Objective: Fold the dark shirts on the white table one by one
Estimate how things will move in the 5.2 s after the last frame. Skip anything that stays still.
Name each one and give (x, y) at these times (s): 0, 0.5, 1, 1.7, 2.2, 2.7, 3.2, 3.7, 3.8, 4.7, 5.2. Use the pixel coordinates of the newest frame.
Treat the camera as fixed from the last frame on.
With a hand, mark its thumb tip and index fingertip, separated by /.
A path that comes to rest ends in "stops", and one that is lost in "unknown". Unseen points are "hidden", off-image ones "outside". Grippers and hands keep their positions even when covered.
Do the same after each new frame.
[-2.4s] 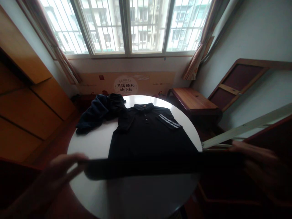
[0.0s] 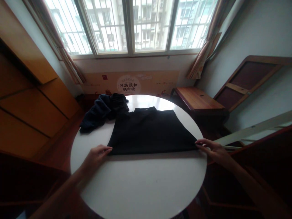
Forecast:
black polo shirt with striped cuffs: (150, 132) (147, 148) (147, 148) (144, 149) (146, 150) (168, 145) (168, 139) (168, 138) (168, 137) (169, 145) (169, 144)
left hand: (111, 150)/(113, 149) (91, 181)/(100, 174) (92, 179)/(99, 176) (115, 140)/(114, 140) (124, 136)/(124, 129) (182, 128)/(173, 118) (185, 160)/(192, 144) (188, 166)/(194, 149) (184, 167)/(190, 149) (159, 184)/(172, 179) (159, 180)/(173, 179)
right hand: (197, 146)/(196, 144) (208, 173)/(201, 166) (209, 172)/(201, 169) (138, 135)/(137, 126) (139, 133)/(138, 126) (172, 112)/(162, 119) (173, 128)/(169, 118) (177, 136)/(179, 122) (179, 139)/(180, 122) (177, 132)/(180, 123) (175, 122)/(176, 113)

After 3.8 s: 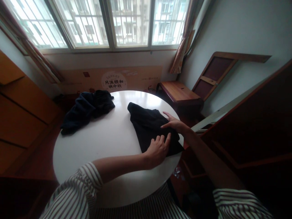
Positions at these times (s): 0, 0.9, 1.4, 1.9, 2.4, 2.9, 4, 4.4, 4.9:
black polo shirt with striped cuffs: (152, 127) (153, 133) (153, 133) (153, 138) (152, 136) (145, 129) (134, 123) (134, 123) (132, 124)
left hand: (166, 149)/(170, 134) (145, 167)/(156, 161) (145, 164)/(157, 161) (146, 118)/(145, 112) (135, 113)/(130, 108) (133, 113)/(127, 106) (116, 145)/(125, 141) (119, 144)/(125, 141) (116, 134)/(117, 136)
right hand: (161, 127)/(162, 112) (159, 121)/(162, 113) (158, 113)/(159, 104) (149, 123)/(149, 116) (155, 121)/(156, 114) (145, 136)/(143, 126) (155, 140)/(149, 136) (153, 143)/(146, 141) (152, 140)/(148, 134)

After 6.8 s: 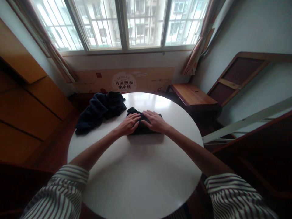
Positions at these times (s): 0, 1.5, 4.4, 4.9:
black polo shirt with striped cuffs: (144, 124) (142, 139) (179, 116) (179, 119)
left hand: (140, 126)/(142, 121) (133, 118)/(131, 119) (191, 137)/(181, 123) (193, 142)/(185, 128)
right hand: (144, 122)/(143, 113) (153, 128)/(154, 124) (182, 110)/(185, 110) (165, 112)/(164, 107)

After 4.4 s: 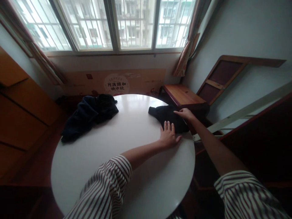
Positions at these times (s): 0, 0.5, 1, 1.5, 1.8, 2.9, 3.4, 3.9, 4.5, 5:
black polo shirt with striped cuffs: (170, 117) (168, 121) (162, 119) (165, 122) stops
black polo shirt with chest logo: (107, 104) (107, 104) (107, 104) (107, 105) (114, 107) (120, 129) (121, 128) (122, 136) (121, 138) (122, 139)
left hand: (182, 137)/(173, 123) (184, 142)/(177, 128) (136, 126)/(136, 119) (109, 109)/(111, 110) (103, 101)/(108, 98) unknown
right hand: (173, 111)/(176, 110) (157, 113)/(156, 108) (159, 127)/(162, 118) (162, 124)/(162, 117) (142, 124)/(142, 118) (141, 134)/(139, 117) (152, 115)/(153, 114) (140, 128)/(144, 116) (137, 132)/(139, 129) (169, 125)/(167, 122)

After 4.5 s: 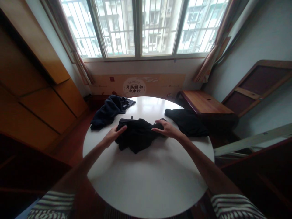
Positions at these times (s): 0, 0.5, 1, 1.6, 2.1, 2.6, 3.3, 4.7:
black polo shirt with chest logo: (138, 134) (141, 133) (142, 116) (145, 116) (148, 123) (152, 134) (153, 139) (150, 140)
left hand: (125, 128)/(126, 127) (106, 132)/(112, 127) (126, 102)/(126, 102) (139, 122)/(138, 128) (146, 145)/(147, 137) (111, 141)/(112, 144) (146, 146)/(148, 135) (128, 117)/(124, 114)
right hand: (153, 131)/(155, 129) (186, 127)/(184, 124) (166, 105)/(166, 104) (150, 125)/(149, 120) (151, 142)/(154, 127) (190, 139)/(187, 133) (172, 113)/(176, 108) (158, 173)/(154, 171)

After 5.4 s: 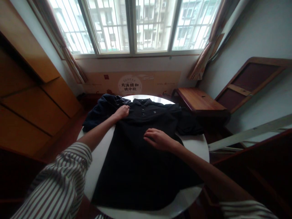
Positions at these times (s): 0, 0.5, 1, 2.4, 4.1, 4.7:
left hand: (128, 109)/(129, 107) (137, 111)/(134, 107) (130, 148)/(131, 148) (105, 163)/(105, 166) unknown
right hand: (144, 140)/(143, 138) (126, 176)/(119, 154) (175, 190)/(174, 180) (176, 149)/(180, 155) (174, 105)/(178, 106) (183, 105)/(185, 101)

